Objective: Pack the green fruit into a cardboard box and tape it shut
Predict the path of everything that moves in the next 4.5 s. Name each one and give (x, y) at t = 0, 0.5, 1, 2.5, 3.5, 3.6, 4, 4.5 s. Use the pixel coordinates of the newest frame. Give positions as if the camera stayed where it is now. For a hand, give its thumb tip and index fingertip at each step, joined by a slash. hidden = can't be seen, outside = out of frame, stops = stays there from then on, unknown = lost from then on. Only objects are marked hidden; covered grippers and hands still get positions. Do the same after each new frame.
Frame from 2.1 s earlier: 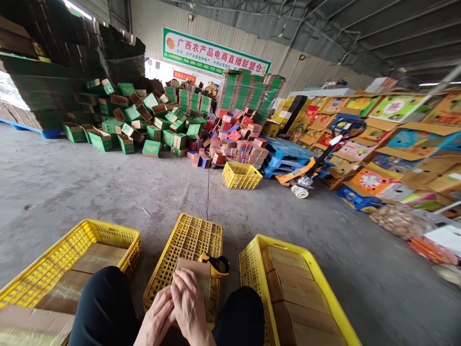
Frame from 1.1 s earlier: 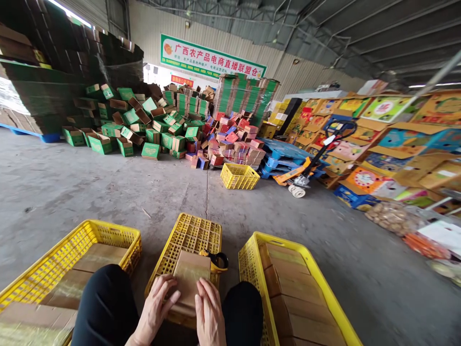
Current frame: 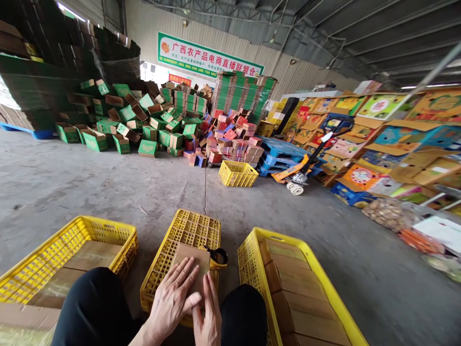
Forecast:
left hand: (200, 294)/(200, 265) (200, 289)/(201, 262) (201, 288)/(201, 262) (180, 274)/(177, 251) (175, 295)/(177, 264) (175, 296)/(176, 266) (176, 290)/(175, 266) (174, 286)/(175, 267)
right hand: (196, 297)/(206, 276) (206, 302)/(205, 286) (210, 276)/(206, 267) (199, 281)/(206, 262) (190, 283)/(199, 261) (190, 284)/(195, 263) (183, 276)/(181, 258) (174, 266)/(170, 251)

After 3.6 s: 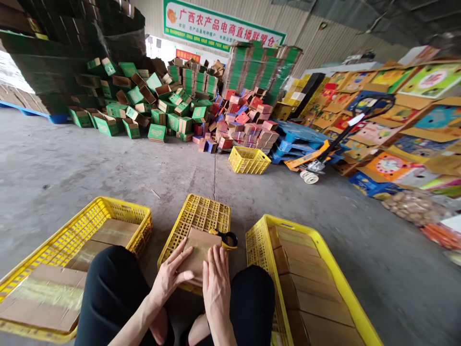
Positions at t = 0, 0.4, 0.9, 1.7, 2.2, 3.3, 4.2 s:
small taped brown cardboard box: (200, 254) (200, 250) (201, 251) (201, 255) (191, 254) (193, 262) (193, 259)
left hand: (192, 274)/(192, 247) (192, 269)/(191, 248) (191, 265)/(191, 249) (187, 262)/(192, 249) (171, 258)/(177, 245) (166, 270)/(164, 252) (195, 265)/(195, 252)
right hand: (205, 265)/(210, 246) (199, 257)/(196, 241) (190, 247)/(186, 234) (207, 261)/(209, 243) (205, 274)/(210, 252) (216, 279)/(222, 264) (205, 266)/(208, 252)

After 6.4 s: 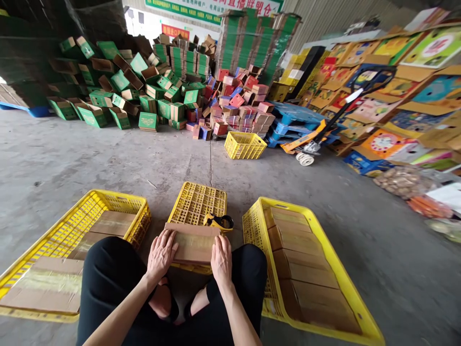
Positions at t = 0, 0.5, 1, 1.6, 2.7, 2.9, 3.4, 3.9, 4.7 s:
left hand: (176, 243)/(176, 231) (179, 251)/(183, 238) (164, 259)/(164, 242) (165, 244)/(164, 235) (167, 268)/(161, 249) (166, 270)/(160, 251) (163, 272)/(159, 251) (162, 273)/(159, 252) (181, 257)/(176, 240)
right hand: (215, 245)/(214, 236) (185, 252)/(183, 238) (218, 261)/(218, 250) (216, 243)/(217, 240) (199, 259)/(204, 244) (189, 260)/(193, 245) (189, 262)/(189, 249) (190, 260)/(190, 249) (189, 257)/(190, 246)

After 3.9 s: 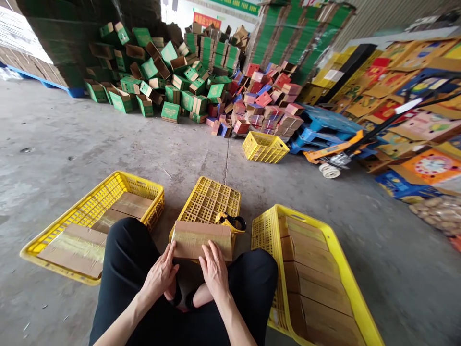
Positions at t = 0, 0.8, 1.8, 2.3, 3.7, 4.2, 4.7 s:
left hand: (174, 262)/(173, 242) (193, 251)/(190, 234) (194, 246)/(196, 231) (222, 252)/(224, 241) (223, 249)/(226, 236) (187, 245)/(186, 229) (183, 243)/(178, 226)
right hand: (203, 256)/(202, 245) (201, 253)/(202, 242) (229, 249)/(229, 238) (230, 250)/(229, 238) unknown

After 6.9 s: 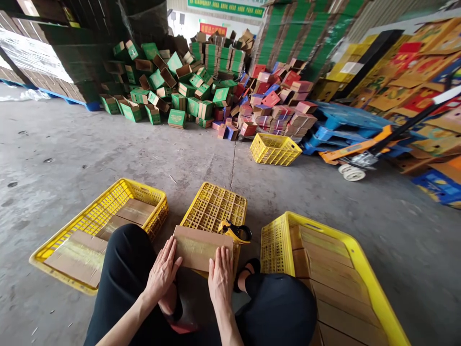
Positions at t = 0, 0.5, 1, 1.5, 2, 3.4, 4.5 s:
left hand: (179, 258)/(176, 240) (177, 251)/(178, 236) (172, 249)/(175, 234) (174, 263)/(180, 255) (180, 251)/(171, 236) (193, 260)/(197, 241) (203, 257)/(209, 238)
right hand: (211, 259)/(216, 246) (190, 252)/(194, 237) (176, 253)/(175, 236) (223, 265)/(229, 251) (227, 259)/(228, 247) (210, 258)/(205, 244) (210, 256)/(204, 237)

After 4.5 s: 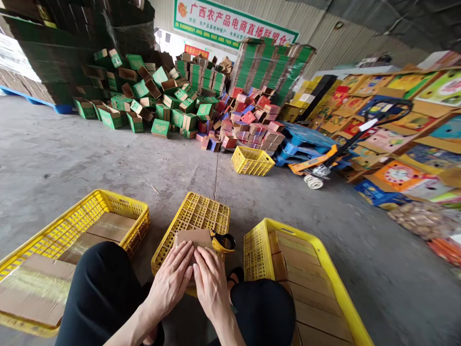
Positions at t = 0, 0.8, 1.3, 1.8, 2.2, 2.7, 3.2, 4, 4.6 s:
left hand: (191, 267)/(196, 247) (187, 267)/(193, 251) (205, 288)/(205, 257) (207, 291)/(207, 255) (209, 281)/(208, 253) (182, 291)/(191, 274) (175, 288)/(181, 273) (174, 285)/(182, 271) (175, 280)/(179, 273)
right hand: (198, 265)/(192, 246) (201, 276)/(210, 254) (205, 278)/(210, 262) (217, 255)/(211, 245) (213, 271)/(209, 257) (212, 269)/(209, 257) (189, 273)/(180, 262) (179, 255)/(170, 240) (196, 272)/(193, 254)

